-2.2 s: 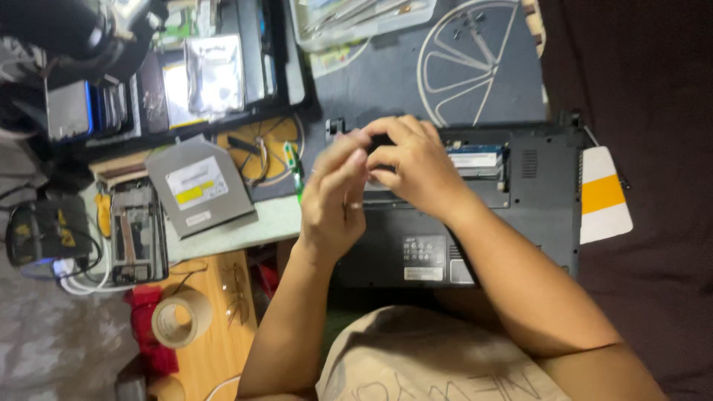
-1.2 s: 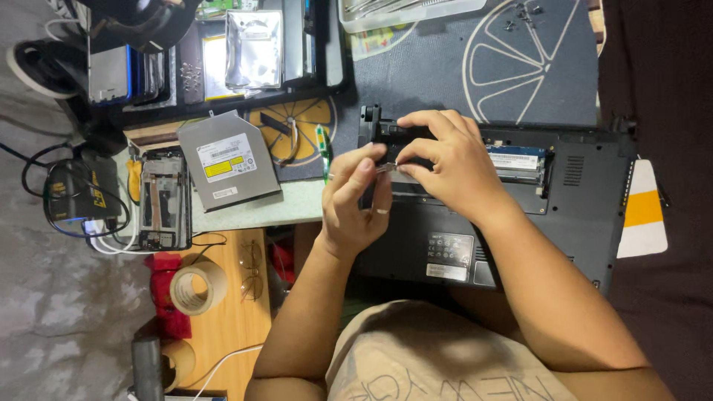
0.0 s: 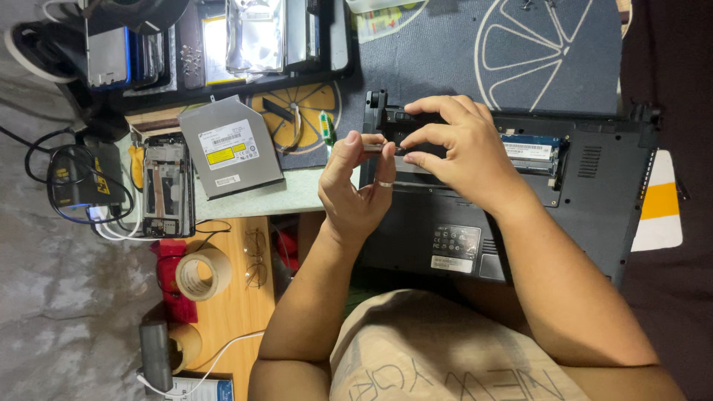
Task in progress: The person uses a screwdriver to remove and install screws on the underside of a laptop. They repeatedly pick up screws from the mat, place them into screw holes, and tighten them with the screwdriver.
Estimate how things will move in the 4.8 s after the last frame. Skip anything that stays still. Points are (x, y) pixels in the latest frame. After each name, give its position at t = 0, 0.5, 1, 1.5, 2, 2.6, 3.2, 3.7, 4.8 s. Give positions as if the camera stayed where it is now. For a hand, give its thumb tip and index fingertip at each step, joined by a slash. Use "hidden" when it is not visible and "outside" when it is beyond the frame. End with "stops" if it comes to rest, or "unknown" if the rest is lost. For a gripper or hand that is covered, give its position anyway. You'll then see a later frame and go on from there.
silver precision screwdriver with red cap: (373, 147) (379, 147) (376, 143) (368, 139) (355, 62) (354, 62) (358, 58) (369, 66) (373, 71)
left hand: (389, 148)/(351, 136) (395, 148)/(359, 134) (393, 149)/(355, 132) (387, 144)/(345, 125) (370, 62)/(334, 26) (370, 63)/(332, 31) (375, 60)/(343, 26) (383, 73)/(374, 36) (374, 69)/(366, 45)
right hand: (407, 162)/(408, 150) (410, 157)/(413, 149) (409, 155)/(413, 148) (409, 151)/(414, 129) (409, 146)/(409, 104) stops

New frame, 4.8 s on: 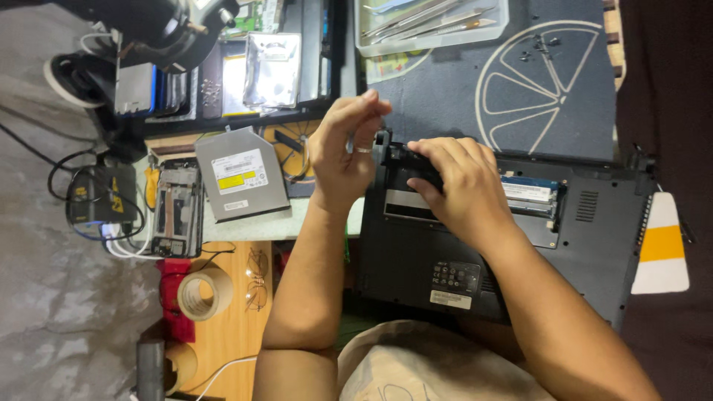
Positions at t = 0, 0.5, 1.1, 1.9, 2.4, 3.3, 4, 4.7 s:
silver precision screwdriver with red cap: (379, 116) (374, 117) (383, 119) (386, 124) (404, 126) (411, 124) (391, 112) (389, 108)
left hand: (380, 114)/(373, 94) (380, 118)/(367, 95) (383, 113)/(377, 93) (378, 121)/(382, 100) (384, 117)/(346, 96) (399, 113)/(366, 93) (389, 110)/(349, 95) (386, 108)/(343, 93)
right hand: (412, 184)/(414, 146) (410, 184)/(412, 145) (412, 184)/(411, 147) (413, 185)/(411, 149) (470, 135)/(463, 128) (492, 69)/(495, 58) (477, 71)/(472, 75) (455, 98)/(450, 106)

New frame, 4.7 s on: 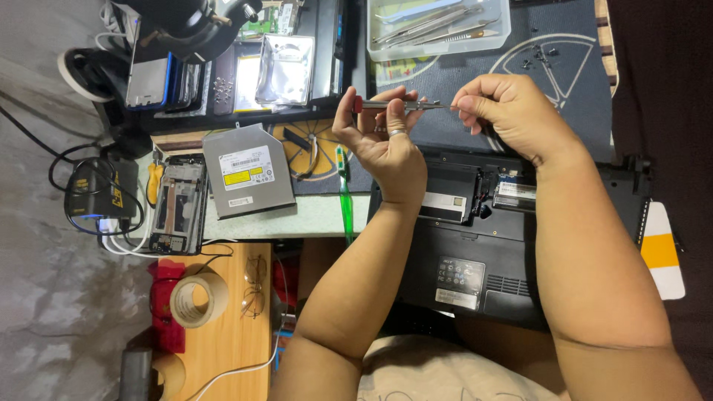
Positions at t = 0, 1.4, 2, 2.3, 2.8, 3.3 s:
silver precision screwdriver with red cap: (399, 105) (410, 105) (405, 109) (377, 116) (433, 126) (610, 132)
black laptop: (506, 243) (506, 243) (506, 243) (506, 243) (447, 237) (461, 241)
tiny black screw: (452, 107) (450, 116) (450, 119) (431, 125) (488, 146) hidden
left hand: (396, 105)/(355, 89) (425, 106)/(375, 80) (422, 109)/(368, 86) (391, 116)/(332, 96) (446, 123)/(396, 93) (604, 142)/(631, 101)
right hand: (460, 100)/(455, 108) (456, 124)/(453, 116) (463, 118)/(458, 106) (595, 97)/(595, 96) (595, 163)/(599, 172) (591, 164)/(586, 149)

